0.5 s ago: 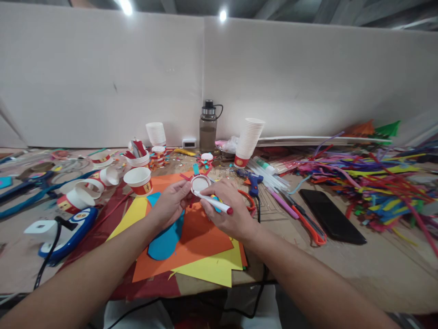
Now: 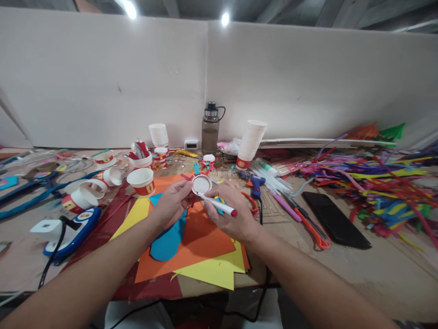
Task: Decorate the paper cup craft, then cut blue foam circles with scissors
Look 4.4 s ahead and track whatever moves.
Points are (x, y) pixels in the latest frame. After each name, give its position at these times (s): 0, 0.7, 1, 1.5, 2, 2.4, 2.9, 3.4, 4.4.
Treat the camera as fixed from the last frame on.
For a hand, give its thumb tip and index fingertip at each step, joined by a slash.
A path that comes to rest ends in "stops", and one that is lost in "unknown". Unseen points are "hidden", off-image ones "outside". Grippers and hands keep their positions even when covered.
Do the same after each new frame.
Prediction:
white marker with red end: (219, 205) (223, 204) (224, 203) (221, 205) (222, 205) (229, 191) (227, 191) (229, 176) (223, 185)
left hand: (195, 183)/(198, 187) (193, 180)/(195, 185) (192, 180)/(194, 184) (194, 180)/(195, 185) (193, 181)/(195, 185) (191, 178)/(195, 180) (193, 181)/(198, 180) (190, 178)/(195, 176) (191, 180)/(199, 177)
right hand: (207, 202)/(206, 200) (210, 200)/(209, 199) (211, 199)/(210, 198) (208, 201)/(208, 199) (208, 201)/(209, 199) (218, 188)/(215, 182) (213, 187)/(212, 181) (216, 173)/(215, 167) (208, 182)/(205, 182)

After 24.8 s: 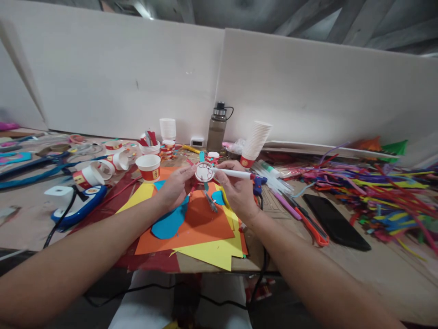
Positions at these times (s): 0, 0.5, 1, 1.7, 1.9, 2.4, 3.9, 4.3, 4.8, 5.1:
white marker with red end: (234, 174) (230, 176) (229, 176) (229, 176) (228, 176) (226, 178) stops
right hand: (218, 172)/(218, 170) (214, 173)/(216, 174) (214, 174)/(215, 173) (213, 175)/(215, 174) (212, 175)/(214, 175) (211, 176)/(213, 176) (211, 179)/(211, 181) stops

